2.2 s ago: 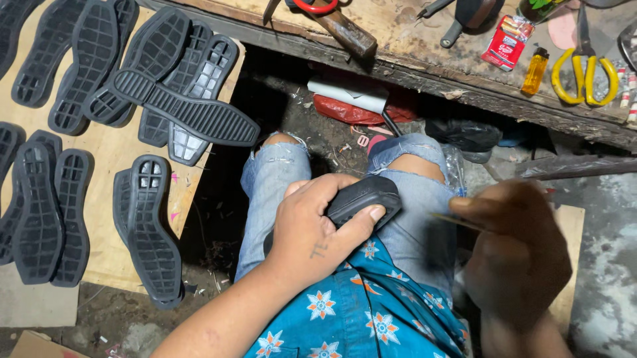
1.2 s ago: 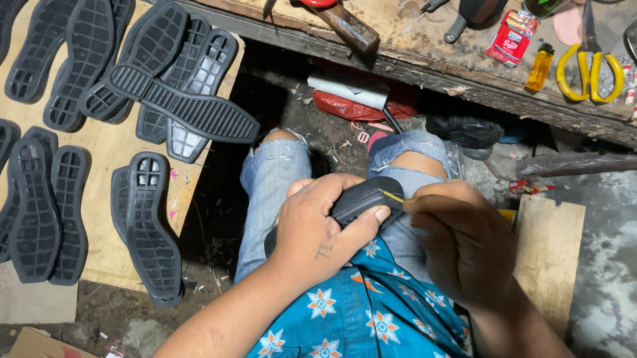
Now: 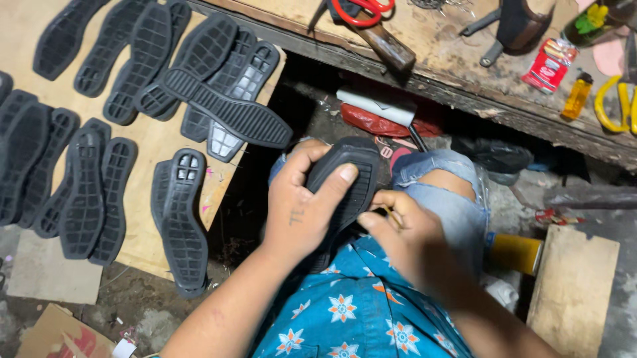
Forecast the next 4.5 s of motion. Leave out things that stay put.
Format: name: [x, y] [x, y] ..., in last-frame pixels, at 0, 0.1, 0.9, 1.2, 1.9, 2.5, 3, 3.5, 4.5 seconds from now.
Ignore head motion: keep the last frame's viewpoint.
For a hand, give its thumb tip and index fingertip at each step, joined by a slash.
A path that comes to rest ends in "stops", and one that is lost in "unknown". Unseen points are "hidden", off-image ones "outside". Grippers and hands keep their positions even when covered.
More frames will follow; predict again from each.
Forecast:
black ribbed rubber sole: [343, 199] [335, 189] [460, 178] [455, 176] hidden hidden hidden hidden [418, 189]
black loafer on a last with pink underside: [320, 179] [314, 171] [302, 141] [307, 130] outside outside hidden hidden hidden
black loafer on a last with pink underside: hidden hidden hidden hidden hidden hidden hidden outside [239, 185]
thin yellow marking pen: [392, 215] [387, 210] [518, 155] [484, 168] [443, 32] outside outside outside hidden
left hand: [351, 173]/[341, 157] [341, 166]/[334, 146] [291, 99]/[289, 94] [292, 87]/[285, 90] [307, 101]/[313, 95] [346, 155]/[337, 150] [351, 165]/[343, 160] [355, 168]/[344, 165] [243, 201]/[235, 171]
right hand: [365, 220]/[371, 204] [357, 217]/[367, 200] [482, 161]/[475, 157] [464, 168]/[479, 161] [400, 19]/[371, 0] outside outside outside [425, 213]/[439, 206]

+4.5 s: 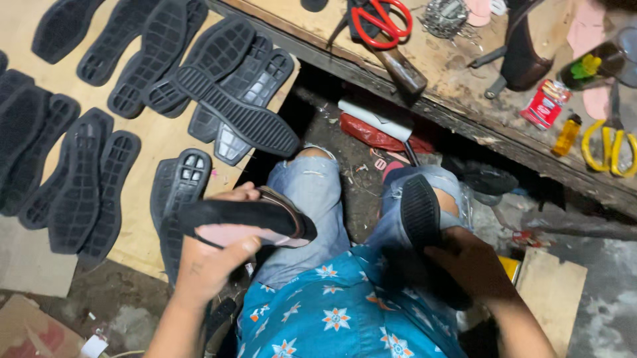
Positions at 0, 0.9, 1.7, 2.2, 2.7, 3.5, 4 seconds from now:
black ribbed rubber sole: [428, 234] [173, 164] stops
black ribbed rubber sole: [239, 113] [204, 115] [218, 187] [258, 176] [233, 213] [265, 203] [280, 204]
black loafer on a last with pink underside: [251, 221] [259, 264] [248, 195] [254, 199] [253, 218] [284, 213] [288, 213]
thin yellow marking pen: hidden [243, 132] [296, 211] [306, 230] [315, 246] hidden hidden
left hand: [255, 240]/[247, 205] [284, 287]/[262, 241] [205, 168]/[244, 147] [223, 188]/[239, 157] [207, 192]/[235, 161] [258, 165]/[248, 150] [281, 171]/[267, 156]
right hand: [426, 251]/[440, 243] [229, 150]/[239, 112] [288, 196]/[254, 186] [290, 220]/[305, 168] [291, 236]/[294, 197] [324, 255]/[338, 205] [327, 254]/[336, 213]

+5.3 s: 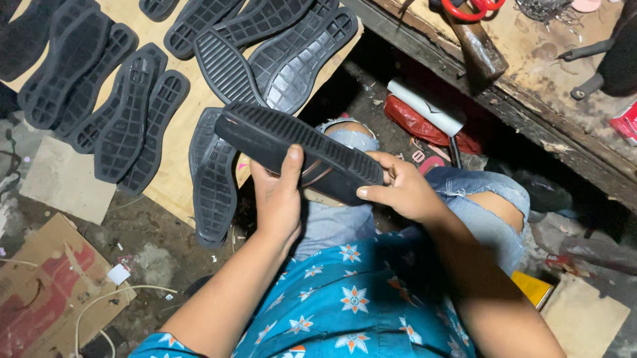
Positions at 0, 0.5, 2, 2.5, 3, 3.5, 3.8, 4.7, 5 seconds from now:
black ribbed rubber sole: [304, 137] [307, 140] [315, 149] [301, 147] [323, 180] [314, 198] [317, 200] [321, 185] [318, 196]
black loafer on a last with pink underside: [304, 167] [287, 172] [256, 164] [244, 163] [260, 165] [258, 166] [257, 166] [255, 165] [253, 159]
red-handled scissors: [470, 6] [470, 6] outside [400, 202] [389, 228] [383, 226] [384, 226] [381, 221] [377, 217]
left hand: [294, 150]/[282, 137] [273, 179]/[227, 161] [318, 169]/[320, 137] [312, 168]/[303, 124] [324, 174]/[328, 143] [314, 183]/[323, 164] [314, 186]/[327, 175] [309, 180]/[323, 163] [312, 176]/[320, 155]
right hand: [361, 193]/[355, 161] [354, 190]/[352, 144] outside [416, 197]/[393, 207] [392, 262]/[389, 234] [386, 269]/[392, 224] [390, 272]/[393, 226] [385, 252]/[389, 220] [388, 255]/[384, 218]

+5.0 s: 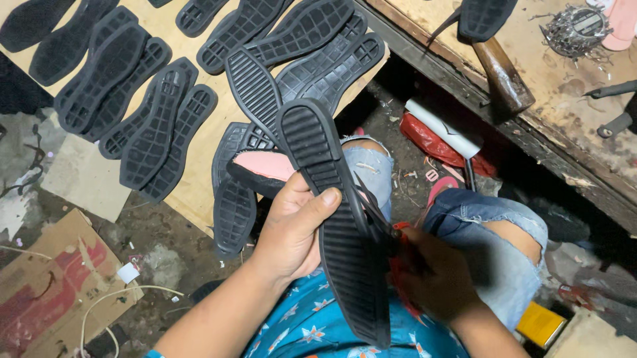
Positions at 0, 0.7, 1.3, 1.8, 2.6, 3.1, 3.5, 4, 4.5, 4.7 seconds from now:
black ribbed rubber sole: [338, 214] [334, 220] [338, 221] [343, 197] [336, 202] [345, 204] [342, 183] [366, 206] [411, 156] [350, 167]
black loafer on a last with pink underside: [277, 174] [279, 175] [281, 173] [285, 171] [300, 172] [300, 172] [293, 165] [308, 167] [344, 164] [329, 176]
red-handled scissors: [392, 237] [392, 241] [393, 234] [399, 228] [514, 7] outside stops
left hand: [334, 194]/[342, 173] [331, 195]/[351, 192] [337, 196]/[357, 191] [341, 192]/[354, 178] [340, 197]/[356, 173] [350, 211]/[366, 184] [270, 160]/[248, 154] [280, 151]/[272, 128] [346, 160]/[338, 100] [359, 176]/[339, 110]
right hand: [400, 275]/[398, 237] [398, 278]/[397, 240] [391, 275]/[397, 237] [406, 255]/[401, 228] [493, 33]/[540, 10] [415, 146]/[399, 95] [373, 212]/[373, 166] [392, 231]/[388, 196] [373, 207]/[390, 185] [359, 213]/[388, 182]

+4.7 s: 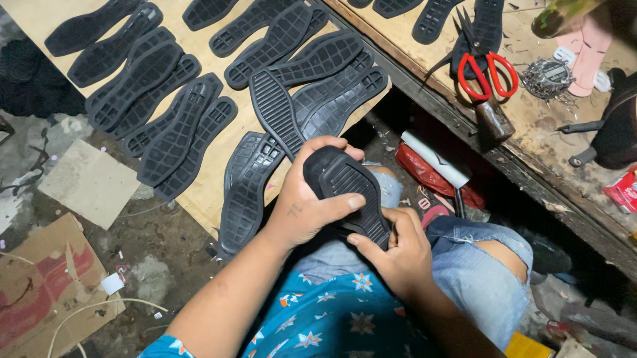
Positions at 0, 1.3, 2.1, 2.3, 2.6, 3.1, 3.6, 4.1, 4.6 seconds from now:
black ribbed rubber sole: [348, 197] [342, 175] [376, 179] [382, 194] [375, 193] [366, 192] [356, 180] [367, 178] [370, 174]
black loafer on a last with pink underside: [328, 204] [336, 200] [354, 185] [359, 193] [355, 192] [349, 200] [342, 191] [349, 187] [352, 180]
thin yellow marking pen: hidden hidden hidden hidden hidden hidden [397, 268] [396, 265] [402, 248]
left hand: [357, 204]/[342, 146] [334, 145]/[329, 128] [393, 199]/[358, 158] [396, 204]/[368, 176] [385, 201]/[365, 182] [378, 216]/[362, 176] [379, 218]/[352, 171] [390, 214]/[356, 171] [389, 208]/[361, 169]
right hand: [354, 240]/[382, 213] [358, 248]/[378, 215] [385, 269]/[408, 226] [391, 271]/[411, 233] [382, 271]/[406, 232] [380, 262]/[386, 239] [364, 262]/[390, 224] [366, 259]/[393, 224] [382, 254]/[390, 223]

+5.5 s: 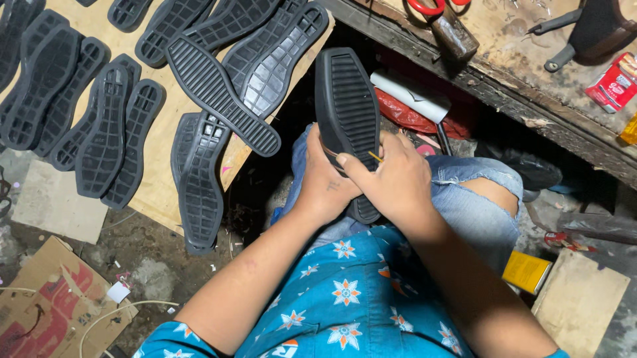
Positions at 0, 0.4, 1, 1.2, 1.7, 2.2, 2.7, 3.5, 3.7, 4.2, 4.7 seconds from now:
black ribbed rubber sole: [352, 127] [351, 128] [321, 123] [331, 120] [316, 130] [316, 133] [318, 134] [329, 119] stops
black loafer on a last with pink underside: [328, 134] [327, 135] [303, 130] [312, 127] [337, 136] [341, 138] [344, 137] [311, 123] stops
thin yellow marking pen: [376, 157] [376, 154] [393, 201] [390, 197] [381, 191] [370, 184] [373, 194] [384, 175] [385, 181] [380, 194] [376, 200]
left hand: [377, 176]/[332, 119] [374, 176]/[333, 121] [343, 145]/[332, 123] [350, 140]/[323, 118] [335, 166]/[322, 126] [337, 172]/[322, 132] [340, 174]/[324, 131] [346, 139]/[325, 119] [346, 135]/[323, 118] [348, 135]/[323, 116] [352, 136]/[326, 116]
right hand: [344, 160]/[370, 141] [341, 158]/[371, 144] [362, 200]/[361, 179] [353, 201]/[362, 172] [371, 205]/[365, 192] [367, 195]/[366, 173] [366, 198]/[363, 181] [379, 177]/[372, 172] [380, 182]/[373, 178] [375, 195]/[370, 188] [371, 201]/[367, 192]

